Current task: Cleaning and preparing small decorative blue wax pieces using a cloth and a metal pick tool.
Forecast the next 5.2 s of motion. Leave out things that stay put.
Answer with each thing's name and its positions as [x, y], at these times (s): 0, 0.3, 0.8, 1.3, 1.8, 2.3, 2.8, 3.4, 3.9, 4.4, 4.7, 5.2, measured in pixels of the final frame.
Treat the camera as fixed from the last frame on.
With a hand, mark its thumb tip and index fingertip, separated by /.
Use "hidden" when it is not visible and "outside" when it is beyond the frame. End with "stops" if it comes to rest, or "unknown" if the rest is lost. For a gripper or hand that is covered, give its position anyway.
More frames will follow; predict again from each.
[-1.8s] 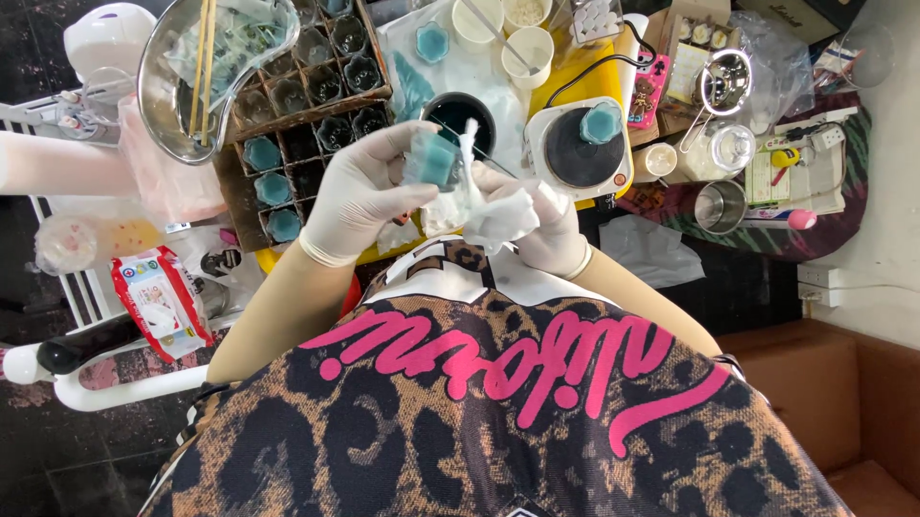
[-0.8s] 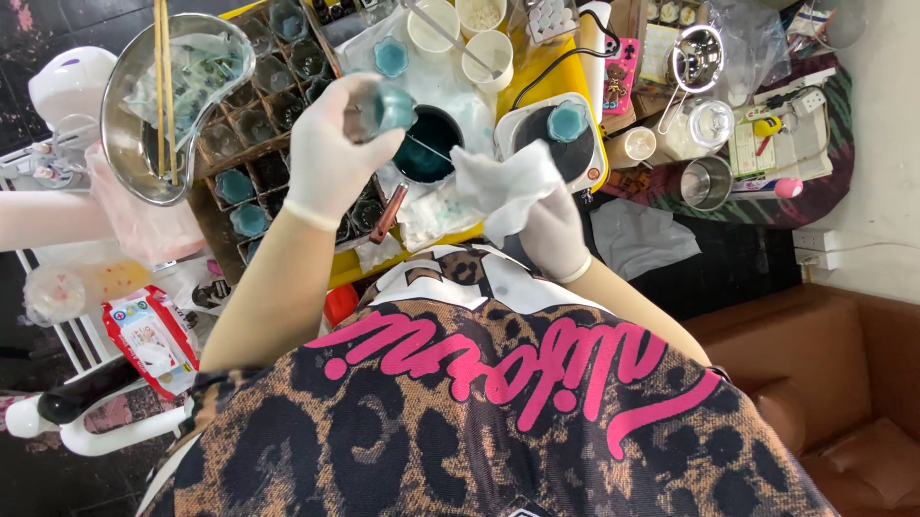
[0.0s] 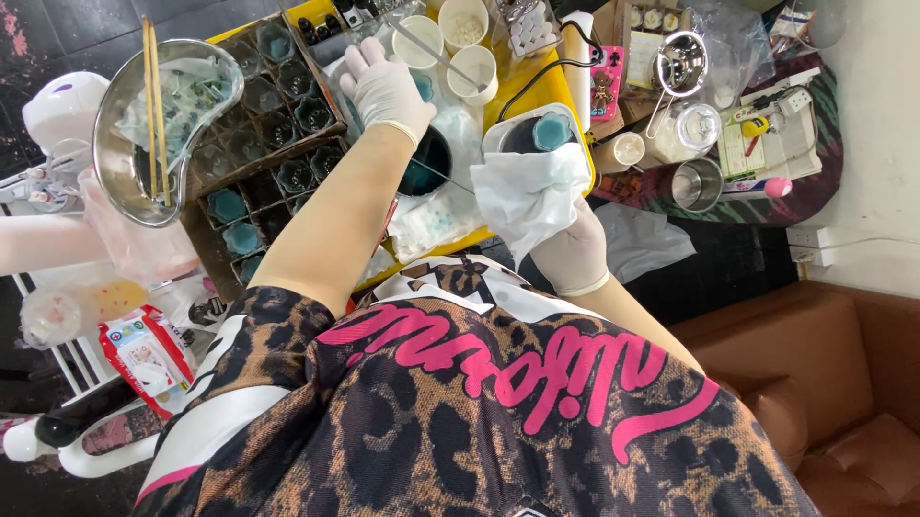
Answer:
white wiping cloth: [528, 194] [523, 189] [457, 191] [396, 216] [413, 205] [430, 193] [428, 192] [433, 189] [443, 213] [434, 262] stops
small fluted glass of blue wax: [241, 238] [241, 238] [241, 238] [241, 238] [241, 238] [240, 238] [241, 239] [214, 247] [285, 225] [397, 196] stops
left hand: [429, 109]/[394, 73] [434, 93]/[399, 70] [416, 203]/[414, 196] [274, 255]/[247, 250] [263, 241]/[208, 232] [259, 244]/[215, 236] [266, 247]/[213, 235] [244, 248]/[186, 242] [292, 247]/[257, 198] [412, 219]/[385, 170] [423, 218]/[391, 171] [421, 210]/[389, 170]
right hand: [525, 210]/[529, 177] [549, 195]/[530, 167] [480, 194]/[459, 168] [424, 197]/[393, 185] [441, 184]/[406, 178] [461, 179]/[434, 167] [460, 179]/[432, 166] [463, 174]/[436, 161] [454, 204]/[425, 186] [458, 255]/[432, 256] [456, 255]/[434, 258] [448, 254]/[429, 260]

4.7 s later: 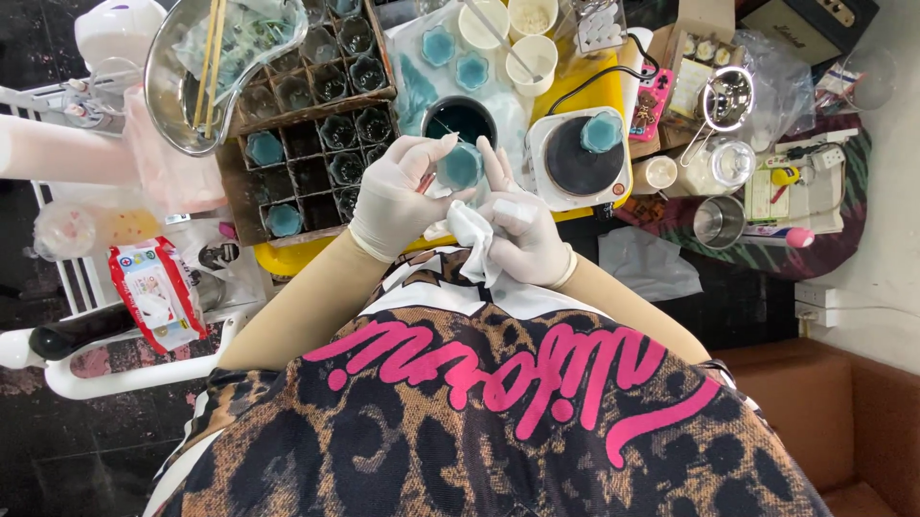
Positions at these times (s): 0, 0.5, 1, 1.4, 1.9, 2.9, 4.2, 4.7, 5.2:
white wiping cloth: [473, 238] [470, 238] [476, 233] [501, 232] [511, 237] [505, 209] [515, 208] [513, 237] [511, 240]
small fluted glass of blue wax: [459, 167] [454, 162] [465, 155] [482, 152] [504, 168] [478, 160] [490, 161] [505, 171] [500, 171]
left hand: [469, 192]/[450, 137] [469, 184]/[446, 137] [479, 176]/[456, 130] [487, 177]/[475, 128] [498, 195]/[504, 145] [483, 182]/[471, 138] [483, 189]/[477, 132] [494, 203]/[490, 132] [497, 199]/[489, 145]
right hand: [496, 235]/[474, 234] [487, 233]/[468, 235] [486, 223]/[474, 229] [516, 234]/[508, 236] [516, 236]/[513, 238] [515, 198]/[521, 197] [537, 217]/[540, 213] [515, 223]/[516, 236] [509, 226]/[515, 244]

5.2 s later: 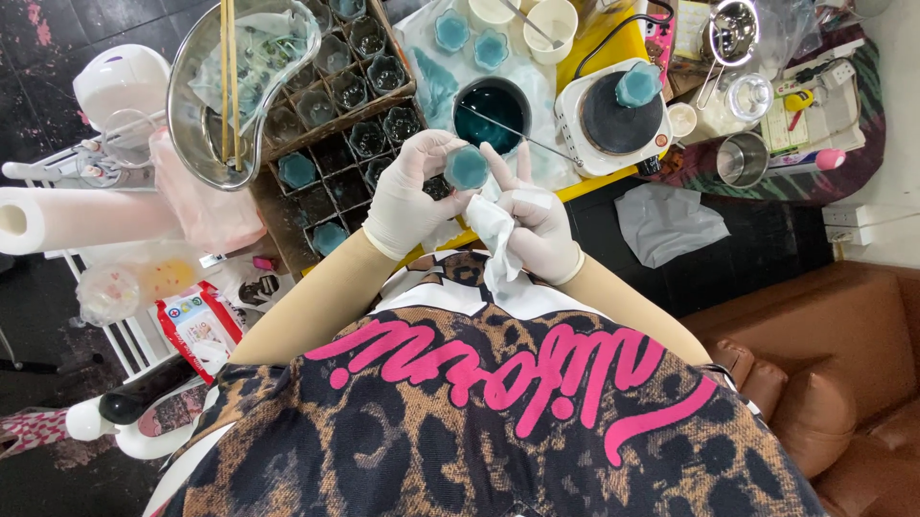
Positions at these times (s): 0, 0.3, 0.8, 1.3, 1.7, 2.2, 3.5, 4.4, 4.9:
white wiping cloth: [493, 234] [504, 229] [493, 198] [499, 203] [507, 224] [500, 206] [498, 200] [522, 153] [528, 160]
small fluted glass of blue wax: [464, 168] [462, 165] [454, 153] [441, 135] [473, 132] [492, 112] [473, 104] [487, 149] [487, 162]
left hand: [474, 194]/[453, 141] [473, 191]/[452, 140] [440, 158]/[425, 101] [410, 127]/[425, 91] [452, 131]/[447, 92] [477, 108]/[467, 78] [454, 91]/[450, 77] [470, 152]/[464, 121] [465, 173]/[458, 123]
right hand: [489, 220]/[497, 237] [511, 221]/[489, 214] [512, 194]/[519, 200] [519, 203]/[522, 203] [515, 201]/[521, 211] [521, 190]/[529, 199] [505, 206]/[504, 196] [519, 176]/[518, 151] [534, 162]/[528, 139]

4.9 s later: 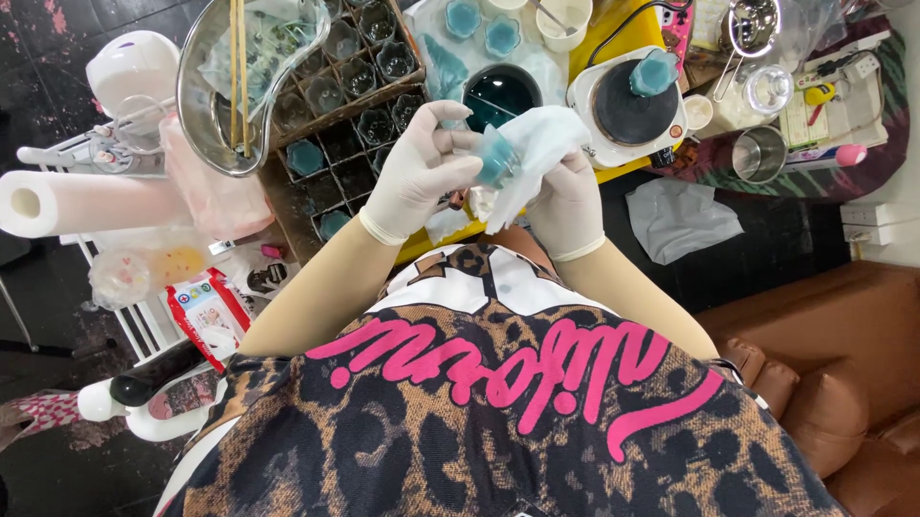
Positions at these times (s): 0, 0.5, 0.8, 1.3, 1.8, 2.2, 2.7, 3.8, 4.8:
white wiping cloth: [535, 154] [506, 167] [502, 160] [491, 155] [520, 167] [494, 159] [469, 161] [476, 170] [649, 212]
small fluted glass of blue wax: [493, 155] [491, 186] [490, 206] [489, 203] [491, 200] hidden hidden [435, 193] [536, 111]
left hand: [470, 166]/[463, 115] [498, 211]/[463, 138] [495, 235]/[471, 172] [495, 229]/[481, 181] [488, 219]/[491, 182] [482, 210]/[468, 141] [481, 218]/[459, 157] [460, 212]/[430, 156] [543, 137]/[537, 51]
right hand: [540, 156]/[535, 131] [520, 162]/[507, 153] [518, 152]/[501, 157] [507, 150]/[486, 148] [518, 136]/[485, 140] [516, 156]/[485, 132] [485, 151]/[471, 148] [474, 133]/[444, 145] [701, 192]/[652, 200]

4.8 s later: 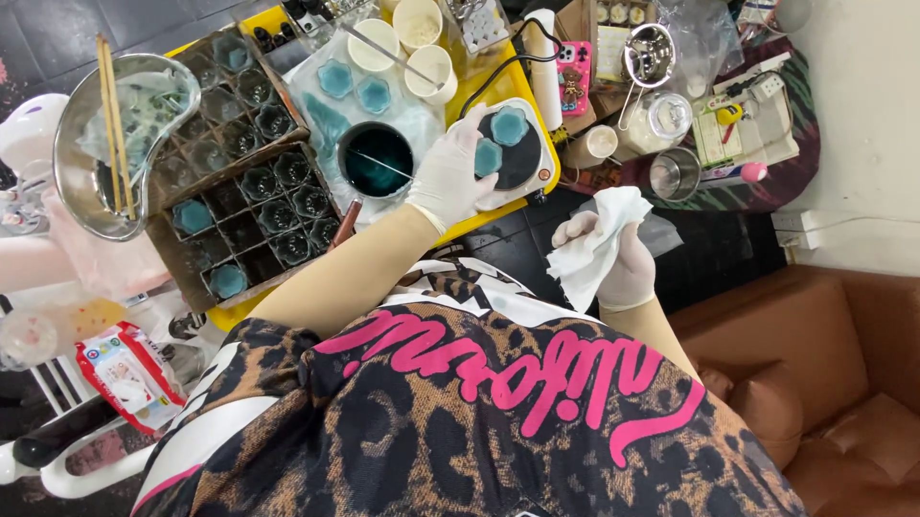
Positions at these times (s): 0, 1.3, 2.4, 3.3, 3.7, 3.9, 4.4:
white wiping cloth: [595, 244] [596, 242] [645, 241] [610, 221] [427, 191] [380, 221] [328, 244]
small fluted glass of blue wax: [333, 78] hidden [540, 179] [537, 164] [542, 152] stops
small fluted glass of blue wax: [227, 280] [227, 280] [227, 280] [227, 280] [227, 280] [227, 280] [216, 311]
left hand: [494, 178]/[482, 103] [390, 125]/[363, 90] [541, 200]/[532, 160] [558, 208]/[555, 160] [404, 199]/[397, 189] [348, 212]/[344, 210] [221, 301]/[201, 304]
right hand: [638, 224]/[597, 233] [635, 218]/[600, 229] [692, 216]/[658, 227] [660, 200]/[605, 180] [442, 189]/[412, 171] [401, 228]/[348, 204] [345, 223]/[313, 219]

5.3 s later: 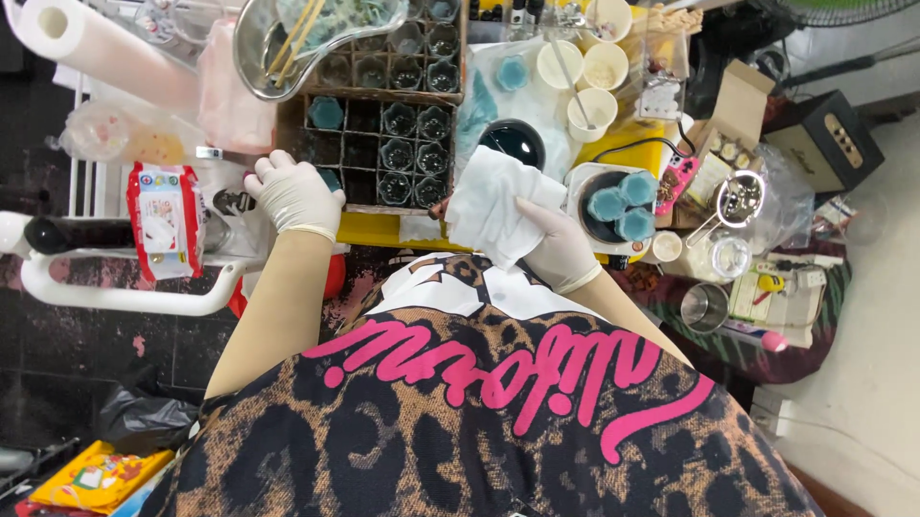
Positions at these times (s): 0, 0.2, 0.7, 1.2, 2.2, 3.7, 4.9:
white wiping cloth: [497, 204] [504, 208] [575, 224] [649, 310] [621, 299] [680, 307] [556, 259]
small fluted glass of blue wax: [328, 181] [327, 179] [350, 145] [453, 139] [456, 143] [489, 152] [503, 184]
left hand: [342, 197]/[303, 179] [344, 197]/[300, 177] [373, 162]/[336, 133] [480, 156]/[459, 123] [483, 157]/[460, 131] [507, 172]/[509, 126] [510, 204]/[512, 164]
right hand: [513, 222]/[501, 202] [514, 229]/[508, 203] [595, 221]/[584, 185] [648, 283]/[671, 280] [660, 266]/[639, 272] [676, 309]/[687, 278] [573, 253]/[559, 254]

